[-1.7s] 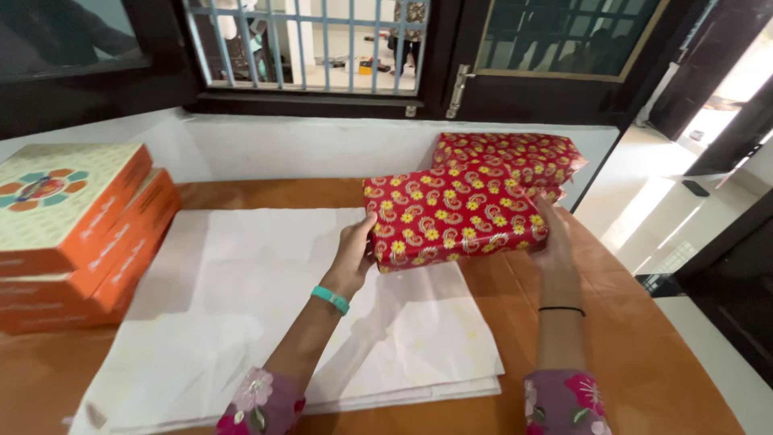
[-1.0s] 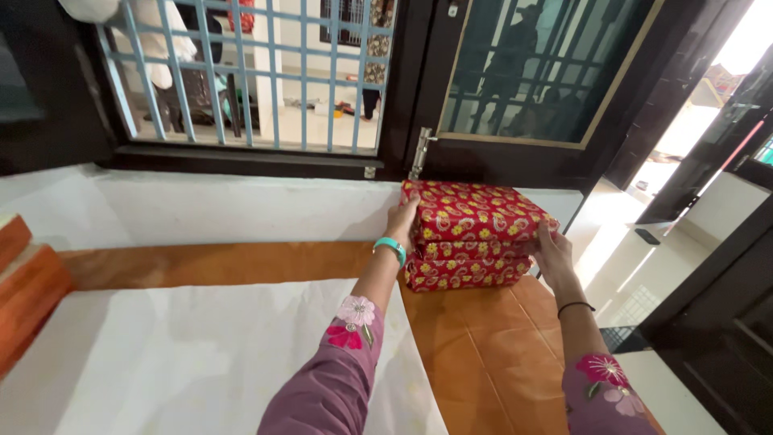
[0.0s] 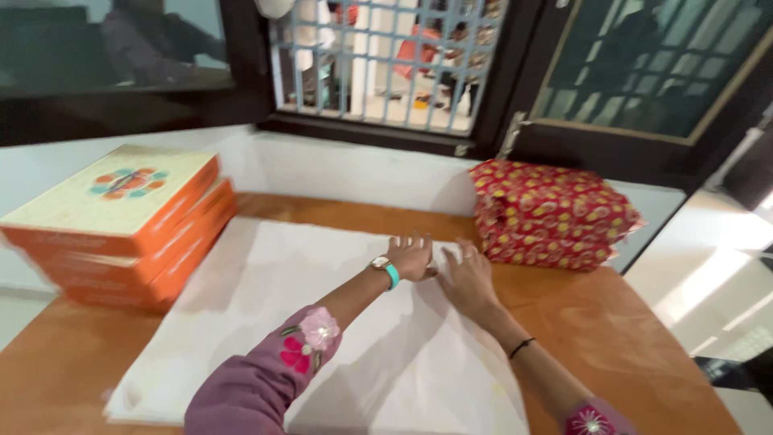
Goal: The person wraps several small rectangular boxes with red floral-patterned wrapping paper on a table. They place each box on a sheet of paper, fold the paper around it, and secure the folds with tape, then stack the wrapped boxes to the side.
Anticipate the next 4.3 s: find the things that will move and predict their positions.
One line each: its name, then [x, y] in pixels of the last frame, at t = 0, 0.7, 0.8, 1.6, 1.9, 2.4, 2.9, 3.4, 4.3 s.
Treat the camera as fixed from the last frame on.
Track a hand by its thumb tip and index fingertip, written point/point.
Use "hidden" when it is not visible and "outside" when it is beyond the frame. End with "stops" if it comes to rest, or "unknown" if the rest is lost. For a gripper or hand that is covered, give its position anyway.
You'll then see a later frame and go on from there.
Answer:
cream and orange sweets box: [118, 197] [118, 197] [118, 197] [305, 266] [340, 309] [355, 310] stops
left hand: [437, 276]/[427, 235] [321, 318]/[308, 281] [268, 274]/[253, 241] [359, 325]/[359, 304] [398, 384]/[380, 352] [313, 317]/[302, 286] [310, 302]/[312, 286] [317, 305]/[313, 291] [306, 304]/[308, 291]
right hand: [439, 274]/[446, 249] [388, 332]/[399, 302] [388, 334]/[399, 303] [395, 341]/[404, 306] [403, 338]/[406, 305] [407, 325]/[405, 304] [401, 328]/[404, 303] [407, 326]/[406, 302] [409, 332]/[409, 309]

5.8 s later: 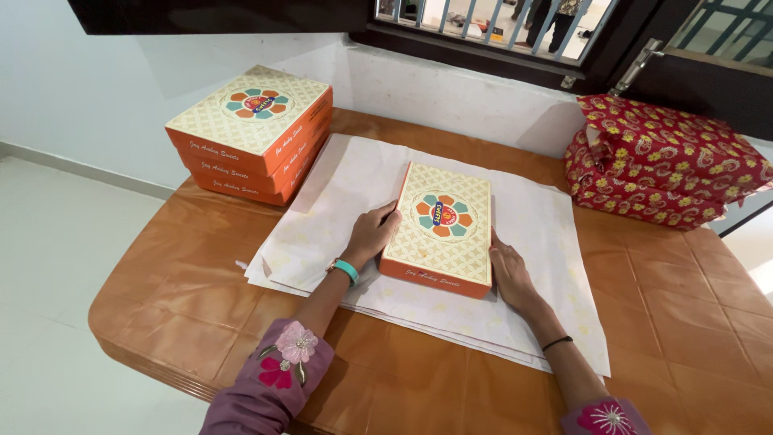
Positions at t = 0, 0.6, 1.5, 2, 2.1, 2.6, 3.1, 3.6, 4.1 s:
left hand: [398, 213]/[403, 203] [397, 210]/[399, 204] [397, 216]/[397, 203] [397, 217]/[398, 203] [397, 216]/[397, 203] [315, 203]/[306, 200] [303, 205]/[305, 203] [302, 201]/[303, 195] [336, 151]/[338, 141]
right hand: [496, 249]/[494, 229] [496, 254]/[510, 234] [498, 249]/[492, 242] [499, 250]/[492, 246] [499, 251]/[493, 246] [560, 260]/[589, 266] [561, 268]/[578, 283] [569, 253]/[583, 251] [543, 186]/[536, 184]

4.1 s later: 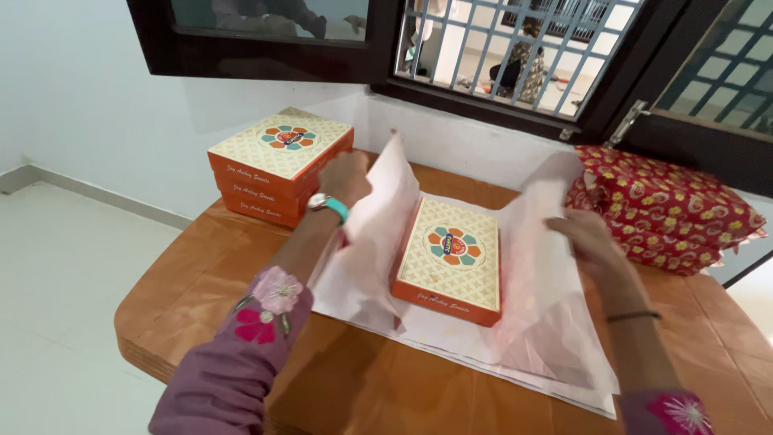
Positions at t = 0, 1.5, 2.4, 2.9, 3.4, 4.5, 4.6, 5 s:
red floral wrapping paper sheet with white back: [453, 272] [450, 259] [443, 261] [516, 188] [515, 174] [488, 209] stops
left hand: [358, 182]/[360, 173] [465, 243]/[460, 242] [425, 225]/[409, 221] [487, 200]/[451, 146] [486, 197]/[437, 119] [463, 180]/[452, 137] [458, 167]/[451, 133] [463, 142]/[466, 129]
right hand: [546, 221]/[539, 219] [487, 213]/[469, 220] [465, 248]/[474, 244] [531, 205]/[579, 185] [500, 209]/[606, 155] [514, 197]/[578, 161] [512, 198]/[566, 165] [510, 201]/[567, 161]

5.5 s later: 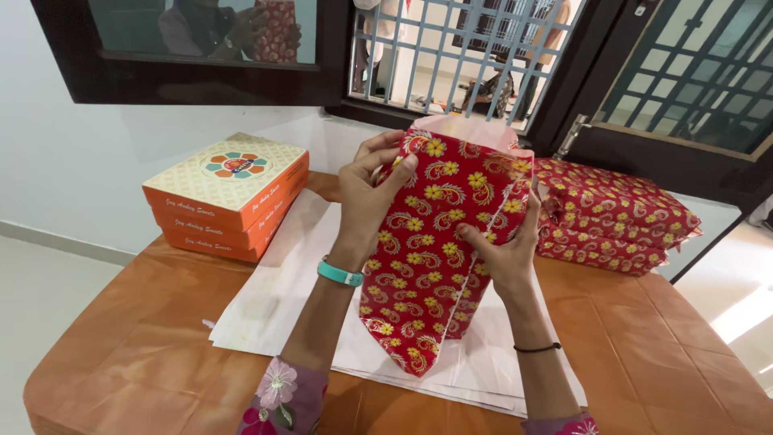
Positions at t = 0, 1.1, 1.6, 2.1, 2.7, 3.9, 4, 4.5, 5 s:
red floral wrapping paper sheet with white back: [443, 239] [438, 234] [431, 242] [429, 244] [429, 248] [428, 265] [426, 268] [424, 264] [414, 239]
left hand: [412, 162]/[414, 150] [409, 178]/[380, 129] [401, 168]/[405, 174] [406, 173]/[406, 172] [406, 180]/[410, 169] [400, 215]/[411, 199] [401, 200]/[411, 199] [411, 207]/[409, 168] [435, 204]/[417, 147]
right hand: [461, 227]/[507, 188] [460, 225]/[501, 191] [463, 218]/[489, 201] [492, 198]/[495, 194] [493, 211]/[488, 182] [502, 226]/[485, 216] [491, 224]/[481, 217] [469, 220]/[485, 205] [477, 243]/[502, 207]

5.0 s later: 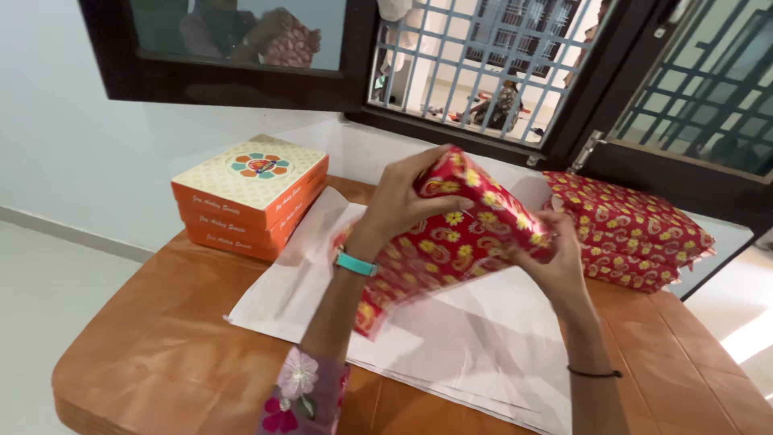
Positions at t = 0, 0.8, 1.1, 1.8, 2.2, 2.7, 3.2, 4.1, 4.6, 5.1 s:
red floral wrapping paper sheet with white back: [444, 239] [464, 237] [476, 238] [447, 241] [478, 243] [469, 239] [469, 244] stops
left hand: [472, 206]/[456, 150] [495, 319]/[507, 317] [491, 353]/[520, 355] [567, 200]/[603, 153] [441, 183]/[471, 151] [412, 129]/[415, 106] [443, 212]/[428, 174] [431, 75]/[429, 80] [432, 195]/[420, 175] [426, 178]/[433, 173]
right hand: [505, 248]/[531, 215] [512, 235]/[526, 212] [513, 235]/[527, 220] [490, 235]/[535, 205] [507, 228]/[532, 212] [510, 229]/[555, 209] [503, 226]/[550, 217] [497, 231]/[550, 220] [501, 234]/[549, 215] [514, 229]/[538, 216]

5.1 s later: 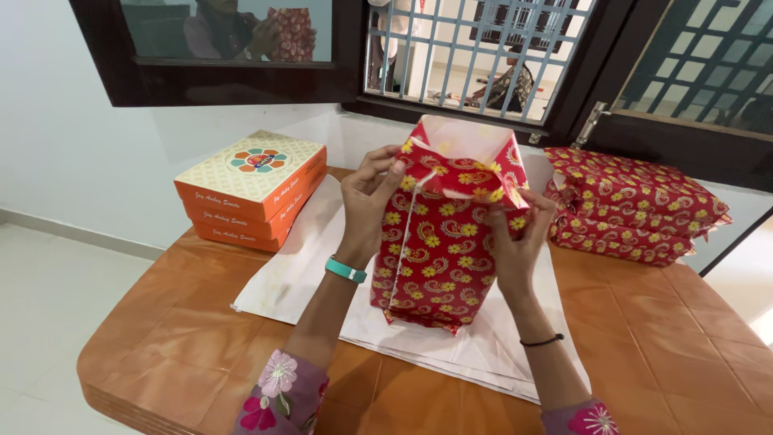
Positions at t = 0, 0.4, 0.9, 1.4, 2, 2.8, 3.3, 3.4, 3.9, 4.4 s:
red floral wrapping paper sheet with white back: [444, 230] [447, 229] [446, 227] [446, 226] [445, 226] [444, 230] [441, 246] [438, 245] [434, 245] [430, 252]
left hand: [400, 166]/[408, 160] [403, 166]/[409, 167] [404, 167]/[410, 169] [405, 167]/[411, 170] [410, 172]/[415, 151] [411, 179]/[423, 157] [416, 179]/[426, 172] [420, 209]/[429, 174] [419, 178]/[430, 173] [430, 188]/[429, 178]
right hand: [495, 210]/[520, 195] [506, 197]/[519, 203] [511, 194]/[511, 185] [512, 193]/[504, 187] [520, 175]/[508, 186] [501, 193]/[494, 170] [496, 219]/[489, 190] [496, 221]/[490, 197] [481, 202]/[486, 191] [441, 182]/[446, 174]

